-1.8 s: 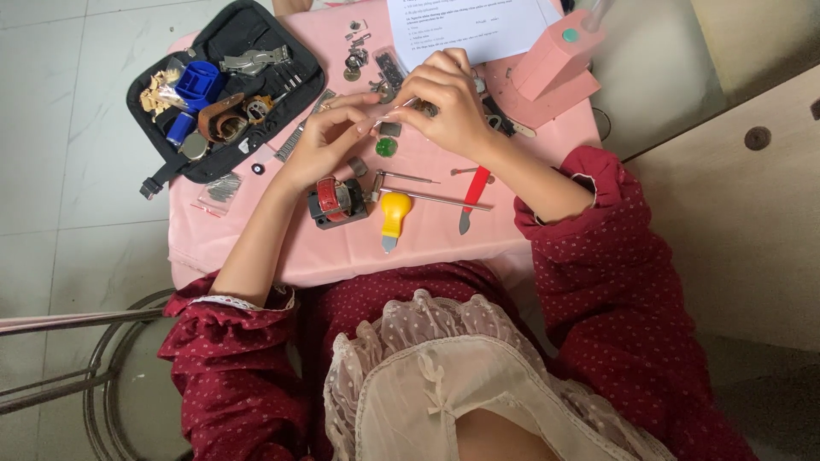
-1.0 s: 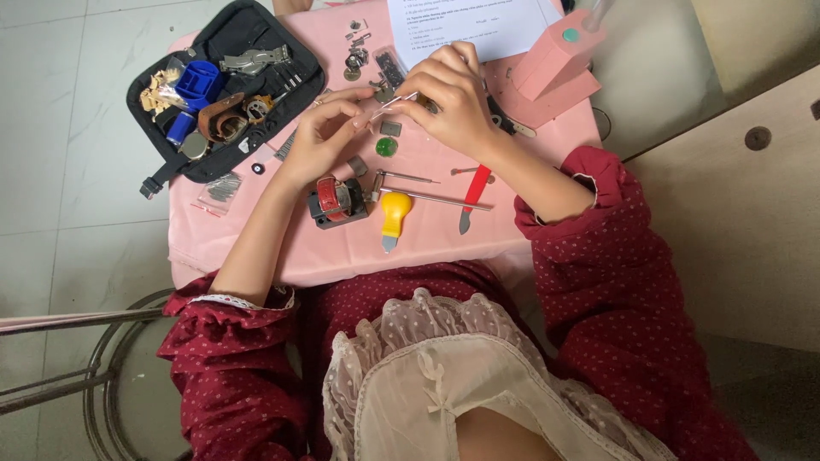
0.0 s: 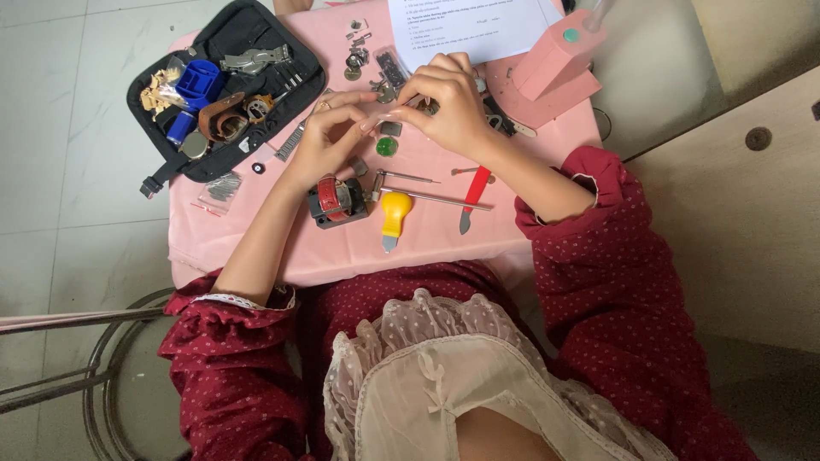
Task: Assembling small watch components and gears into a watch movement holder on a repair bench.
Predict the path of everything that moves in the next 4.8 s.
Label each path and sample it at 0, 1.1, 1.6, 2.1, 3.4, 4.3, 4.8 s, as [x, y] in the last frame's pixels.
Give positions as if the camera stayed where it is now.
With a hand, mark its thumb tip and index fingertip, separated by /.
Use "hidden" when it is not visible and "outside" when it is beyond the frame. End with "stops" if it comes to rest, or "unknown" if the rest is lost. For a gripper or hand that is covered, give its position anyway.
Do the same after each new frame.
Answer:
left hand: [371, 121]/[375, 133] [371, 127]/[375, 138] [365, 120]/[377, 125] [342, 113]/[336, 110] [377, 160]/[363, 123] [349, 118]/[339, 97] [327, 105]/[321, 83]
right hand: [383, 115]/[404, 105] [389, 120]/[400, 113] [394, 120]/[406, 121] [405, 104]/[414, 103] [406, 117]/[417, 110] [406, 94]/[426, 92] [413, 90]/[415, 92]

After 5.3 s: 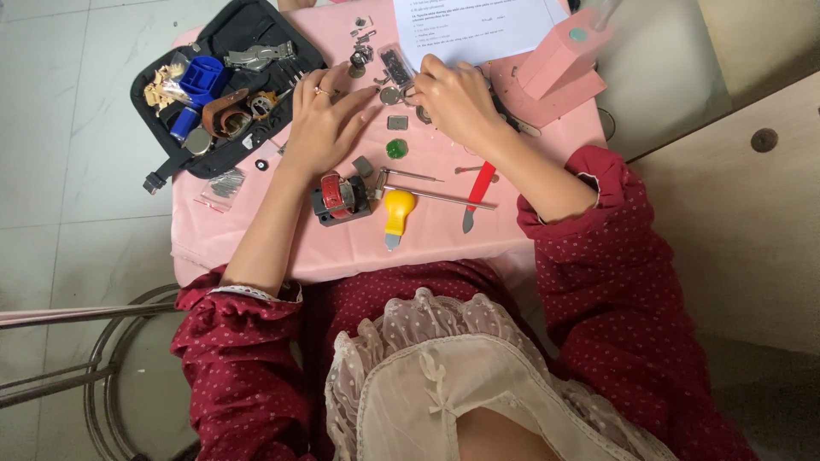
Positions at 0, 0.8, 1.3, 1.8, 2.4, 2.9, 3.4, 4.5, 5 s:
tiny metal watch component: hidden hidden hidden [380, 80] [372, 82] [365, 94] stops
left hand: [374, 110]/[375, 89] [314, 92]/[318, 76] [343, 100]/[341, 86] [377, 109]/[379, 84] [358, 102]/[361, 84] [357, 116]/[368, 99] [340, 103]/[341, 81] [342, 104]/[340, 79] [369, 124]/[378, 102]
right hand: [413, 93]/[425, 92] [414, 85]/[424, 87] [416, 83]/[428, 81] [418, 83]/[432, 81] [420, 82]/[430, 79] [432, 78]/[430, 79] [413, 93]/[421, 93] [417, 78]/[431, 78] [416, 83]/[431, 83]

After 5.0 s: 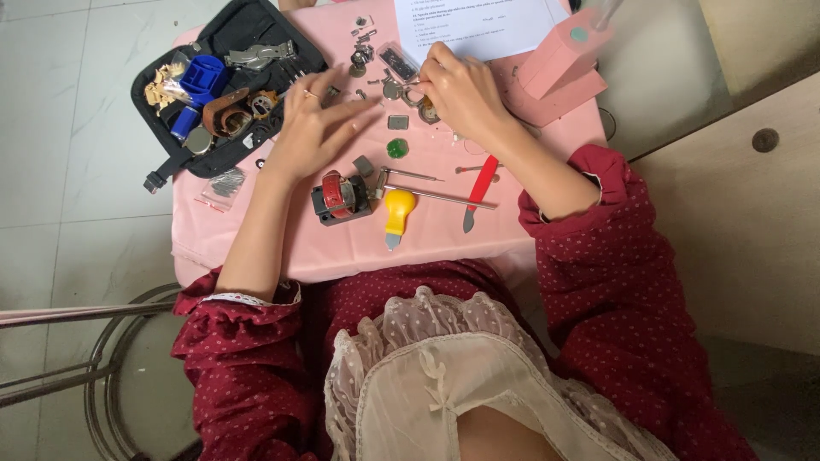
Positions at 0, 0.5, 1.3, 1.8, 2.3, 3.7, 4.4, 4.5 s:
metal tweezers: [416, 85] [415, 87] [414, 102] [409, 105] [423, 98] [429, 110] stops
left hand: [370, 124]/[379, 101] [360, 121]/[364, 106] [354, 119]/[352, 101] [360, 124]/[362, 104] [371, 129]/[370, 109] [391, 141]/[380, 123] stops
right hand: [416, 82]/[431, 83] [413, 86]/[427, 84] [413, 101]/[428, 98] [412, 95]/[422, 95] [421, 96]/[431, 93] [416, 115]/[433, 109] [417, 110]/[433, 105] [418, 109]/[435, 106]

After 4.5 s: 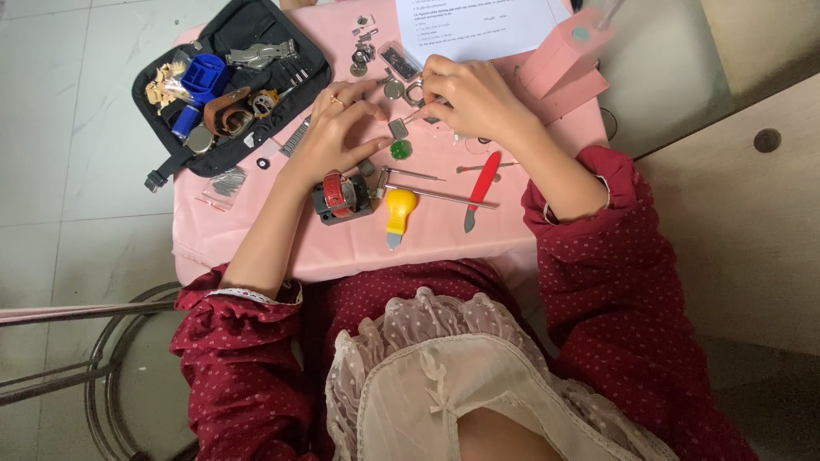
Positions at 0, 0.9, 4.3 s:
left hand: [390, 142]/[381, 122] [375, 131]/[360, 117] [347, 93]/[350, 78]

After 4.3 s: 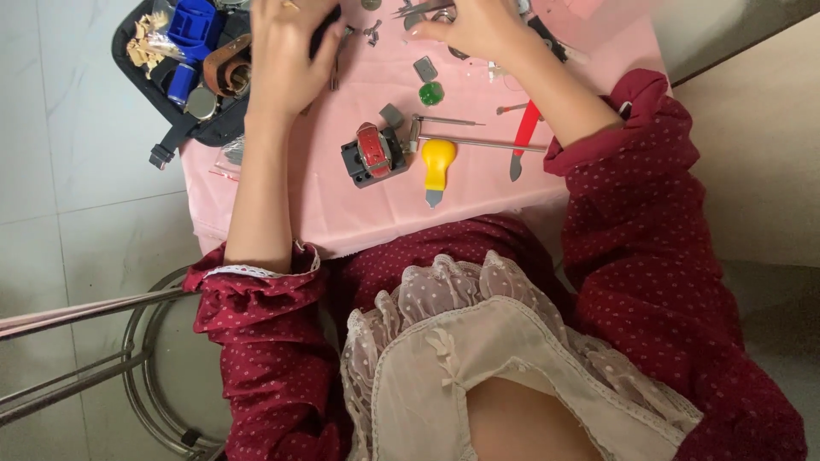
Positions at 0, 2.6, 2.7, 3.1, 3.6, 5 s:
left hand: [342, 27]/[343, 8] [354, 48]/[358, 25] stops

